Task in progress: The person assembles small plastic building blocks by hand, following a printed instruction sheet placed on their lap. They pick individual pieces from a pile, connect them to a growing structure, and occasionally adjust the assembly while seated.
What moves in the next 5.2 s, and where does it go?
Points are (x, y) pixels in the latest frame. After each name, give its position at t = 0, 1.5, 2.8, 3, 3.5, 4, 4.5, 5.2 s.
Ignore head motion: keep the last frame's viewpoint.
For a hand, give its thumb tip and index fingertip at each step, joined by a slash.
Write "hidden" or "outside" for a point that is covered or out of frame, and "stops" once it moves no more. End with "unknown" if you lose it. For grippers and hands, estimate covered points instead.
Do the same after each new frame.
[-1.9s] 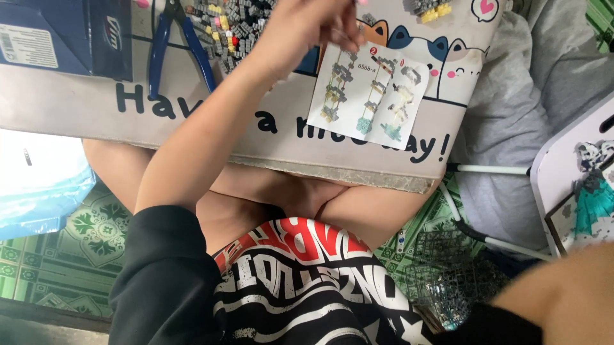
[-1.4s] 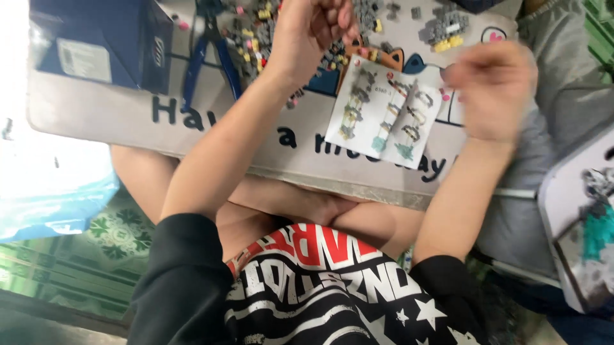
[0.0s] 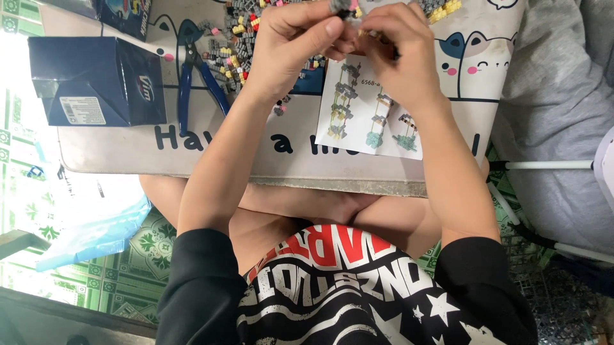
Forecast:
gray building block assembly: (342, 7) hidden hidden hidden hidden hidden (354, 33) (352, 36)
left hand: (334, 27)/(345, 14) (350, 36)/(356, 35) (350, 36)/(353, 39) (351, 37)/(353, 39) (350, 36)/(352, 39) (352, 38)/(354, 41) (354, 39)/(353, 39) (357, 45)/(358, 42)
right hand: (364, 37)/(361, 29) (368, 38)/(371, 31) (369, 43)/(380, 38) stops

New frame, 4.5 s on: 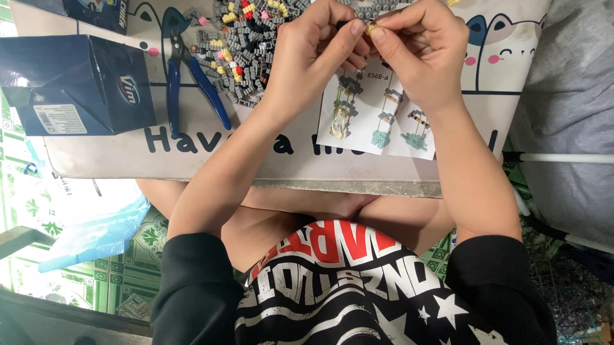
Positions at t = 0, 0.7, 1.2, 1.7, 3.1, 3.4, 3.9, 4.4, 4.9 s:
gray building block assembly: (357, 23) (355, 26) (351, 7) (352, 7) outside outside (340, 1) stops
small yellow brick: (371, 29) (371, 29) (364, 12) (366, 15) outside (348, 2) (351, 6) (349, 2) (354, 5)
left hand: (357, 30)/(356, 29) (360, 37)/(362, 33) (347, 22)/(353, 7) (351, 25)/(353, 7) (329, 14)/outside (326, 10)/outside (339, 18)/outside (333, 15)/outside (338, 18)/outside
right hand: (377, 34)/(386, 28) (377, 32)/(388, 27) (383, 23)/(376, 16) (366, 39)/(366, 39) (393, 13)/(383, 9) (392, 14)/(383, 12) (386, 15)/(379, 6) (386, 15)/outside (380, 22)/outside

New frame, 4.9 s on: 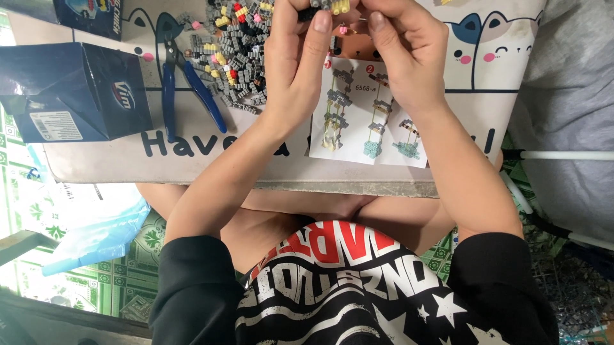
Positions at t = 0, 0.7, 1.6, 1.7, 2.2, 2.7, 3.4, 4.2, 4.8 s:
gray building block assembly: (326, 5) (308, 5) (329, 8) hidden hidden hidden outside (346, 5) outside
small yellow brick: (342, 7) hidden (346, 8) hidden hidden hidden outside (352, 18) (354, 6)
small red brick: hidden hidden hidden hidden hidden hidden hidden (386, 20) (362, 16)
left hand: (327, 20)/outside (324, 13)/outside (321, 19)/(334, 16) (291, 4)/(308, 7) outside outside outside (336, 27)/(335, 14) (342, 19)/(341, 1)
right hand: (371, 22)/outside (380, 11)/(381, 4) outside (394, 6)/(399, 10) (295, 99)/(281, 46) (266, 49)/(270, 41) (291, 50)/(277, 47) (393, 30)/(398, 14) (367, 23)/(367, 12)

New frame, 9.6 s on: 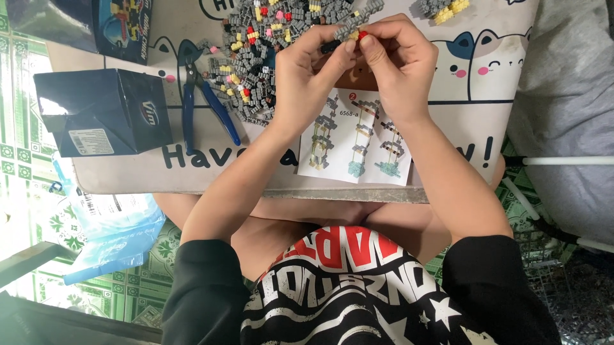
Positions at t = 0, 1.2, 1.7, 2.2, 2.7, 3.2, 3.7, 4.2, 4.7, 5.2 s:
gray building block assembly: (352, 22) (356, 30) (360, 35) (346, 31) (345, 31) (328, 23) (275, 16) (284, 11) (292, 6) (335, 13)
small yellow brick: (355, 35) (357, 40) (358, 40) (359, 40) (361, 37) (346, 27) hidden hidden hidden hidden
small red brick: (363, 34) (364, 39) (368, 40) (366, 40) (368, 38) (353, 28) (339, 20) (325, 12) (311, 4) (317, 9)
small yellow brick: hidden hidden hidden hidden hidden hidden hidden hidden (346, 19) (335, 41)
left hand: (351, 50)/(350, 34) (352, 52)/(351, 36) (356, 54)/(358, 39) (351, 50)/(354, 46) (352, 48)/(362, 36) (335, 38)/(345, 27) (289, 18)/(297, 1) (265, 12)/(276, 7) (292, 16)/(302, 11) (329, 34)/(329, 13)
right hand: (362, 40)/(363, 38) (365, 45)/(369, 38) (368, 46)/(376, 40) (372, 41)/(369, 37) (403, 27)/(391, 25) (393, 30)/(370, 40) (343, 56)/(334, 45) (350, 56)/(339, 49) (349, 26)/(348, 20) (338, 50)/(339, 37)

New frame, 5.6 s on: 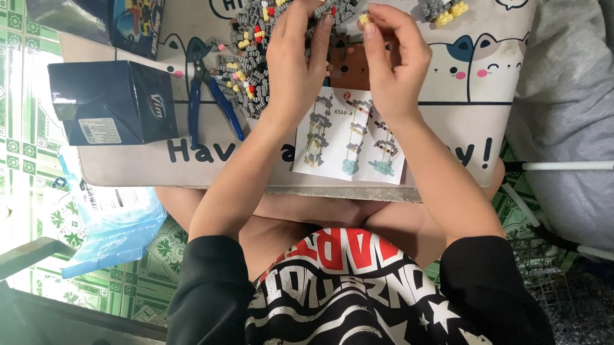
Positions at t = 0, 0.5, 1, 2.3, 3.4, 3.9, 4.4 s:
gray building block assembly: (331, 9) (341, 15) (338, 24) (337, 27) (340, 31) stops
small red brick: (333, 11) (354, 27) (353, 37) (353, 38) stops
small yellow brick: (364, 19) (365, 32) (359, 39) stops
left hand: (329, 20)/(324, 1) (344, 35)/(344, 31) (345, 40)/(345, 41) (345, 44)/(345, 45) (347, 48)/(348, 29) (348, 47)/(351, 34) (349, 47)/(351, 38)
right hand: (369, 29)/(369, 12) (368, 37)/(368, 20) (364, 41)/(362, 34) (362, 46)/(361, 38) stops

